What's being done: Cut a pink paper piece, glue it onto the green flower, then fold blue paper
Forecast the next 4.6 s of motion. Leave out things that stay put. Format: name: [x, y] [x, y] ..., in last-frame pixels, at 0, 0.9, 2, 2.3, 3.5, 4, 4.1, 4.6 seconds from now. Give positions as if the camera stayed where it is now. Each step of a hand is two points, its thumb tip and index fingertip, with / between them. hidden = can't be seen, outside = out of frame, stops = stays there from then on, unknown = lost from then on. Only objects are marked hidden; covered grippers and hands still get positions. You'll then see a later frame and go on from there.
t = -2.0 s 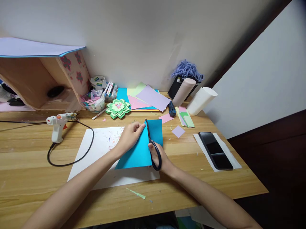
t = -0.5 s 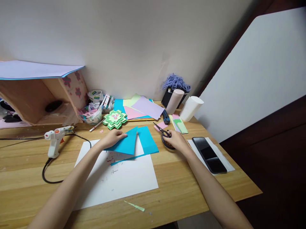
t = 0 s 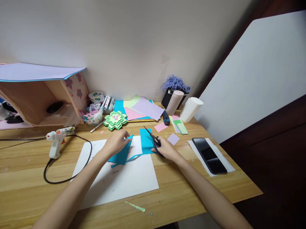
black scissors: [155, 141] [161, 151] [157, 151] [157, 148] [162, 133] [165, 136] stops
folded blue paper square: [123, 153] [113, 151] [113, 151] [113, 151] [117, 155] [116, 147] [116, 147] [122, 144]
blue rectangular paper offcut: [147, 141] [135, 130] [137, 132] [135, 133] [135, 133] [143, 131] stops
thin blue paper strip: [131, 158] [126, 160] [125, 161] [119, 114] [86, 112] stops
left hand: [131, 138]/[129, 139] [139, 138]/[140, 145] [139, 140]/[140, 147] [118, 114]/[123, 116] [118, 150]/[112, 152] [112, 145]/[115, 144] [113, 145]/[116, 143] [122, 158]/[119, 140]
right hand: [152, 149]/[156, 144] [163, 143]/[161, 160] [156, 147]/[158, 158] [161, 140]/[157, 156] [159, 136]/[161, 132] [149, 142]/[149, 137] [144, 142]/[143, 140] [125, 147]/[129, 149]

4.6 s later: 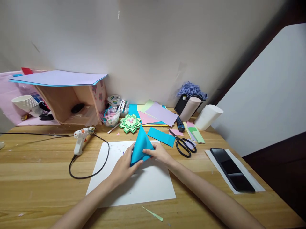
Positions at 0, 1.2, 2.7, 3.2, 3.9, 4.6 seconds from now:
folded blue paper square: [141, 147] [144, 159] [150, 154] [149, 154] [150, 152] [153, 151]
left hand: [139, 160]/[136, 143] [135, 160]/[141, 156] [147, 146]/[145, 149] [146, 145]/[143, 152] stops
right hand: [143, 150]/[145, 152] [158, 159]/[156, 158] [159, 147]/[163, 147] [159, 147]/[163, 146] [160, 146]/[162, 141] [161, 143]/[162, 144]

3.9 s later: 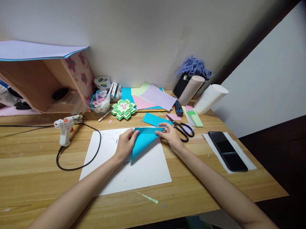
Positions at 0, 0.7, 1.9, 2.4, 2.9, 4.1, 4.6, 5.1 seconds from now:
folded blue paper square: [144, 140] [146, 139] [149, 140] [151, 142] [148, 134] [140, 129] [149, 139] [146, 135]
left hand: [139, 132]/[136, 139] [139, 131]/[136, 137] [141, 134]/[139, 138] [143, 136]/[140, 141] [138, 131]/[138, 136] [130, 127]/[127, 121] [141, 139]/[141, 130] [144, 130]/[142, 133]
right hand: [155, 132]/[158, 127] [157, 130]/[158, 130] [164, 123]/[163, 128] [167, 122]/[165, 127] [150, 142]/[148, 141] [154, 144]/[152, 142] [166, 139]/[158, 139] [157, 133]/[160, 137]

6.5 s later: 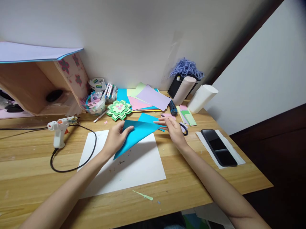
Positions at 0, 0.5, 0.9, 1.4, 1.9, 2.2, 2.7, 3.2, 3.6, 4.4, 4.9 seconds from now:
folded blue paper square: [136, 134] [145, 119] [139, 126] [142, 124] [147, 121] [147, 126] [148, 126] [144, 124] [145, 125] [142, 121] [141, 119]
left hand: [134, 127]/[127, 133] [121, 116]/[126, 122] [147, 135]/[146, 135] [136, 125]/[133, 129] [133, 128]/[129, 132] [142, 138]/[140, 143] [145, 137]/[142, 145] [139, 134]/[136, 140] [137, 134]/[134, 139] [142, 132]/[143, 135] [128, 124]/[126, 127]
right hand: [163, 120]/[158, 121] [154, 128]/[156, 132] [148, 137]/[149, 138] [149, 133]/[151, 134] [156, 127]/[158, 128] [161, 124]/[161, 125] [144, 138]/[142, 139] [161, 124]/[161, 126] [158, 128]/[159, 130] [149, 133]/[150, 136] [150, 132]/[158, 137]

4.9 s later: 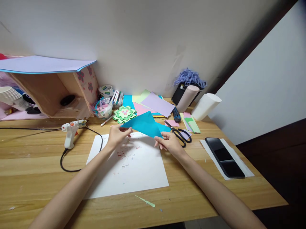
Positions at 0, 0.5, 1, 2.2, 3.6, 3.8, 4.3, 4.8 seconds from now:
folded blue paper square: [145, 124] [156, 124] [141, 135] [144, 146] [142, 139] [144, 139] [144, 145] [147, 143]
left hand: [133, 128]/[131, 131] [134, 121]/[140, 127] [132, 122]/[142, 129] [134, 173]/[139, 143] [134, 138]/[132, 133] [140, 139]/[137, 134] [142, 144]/[140, 138] [144, 139]/[141, 143]
right hand: [154, 137]/[161, 142] [155, 140]/[154, 142] [149, 148]/[148, 142] [155, 141]/[151, 141] [153, 137]/[155, 141] [153, 137]/[155, 140] [155, 137]/[157, 140] [156, 135]/[157, 135]

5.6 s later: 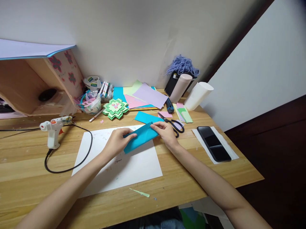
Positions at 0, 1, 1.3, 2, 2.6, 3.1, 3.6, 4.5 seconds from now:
folded blue paper square: [141, 137] [140, 140] [139, 144] [139, 146] [139, 143] [138, 144] [144, 146] [135, 137]
left hand: [136, 134]/[135, 138] [135, 136]/[129, 142] [138, 137]/[133, 144] [139, 136]/[135, 143] [135, 132]/[135, 136] [136, 131]/[136, 138] [138, 133]/[135, 135] [128, 128]/[123, 131]
right hand: [151, 125]/[151, 126] [149, 127]/[150, 128] [146, 131]/[147, 131] [145, 131]/[146, 133] [144, 132]/[144, 136] [149, 126]/[147, 134] [144, 133]/[147, 140] [148, 129]/[146, 131]

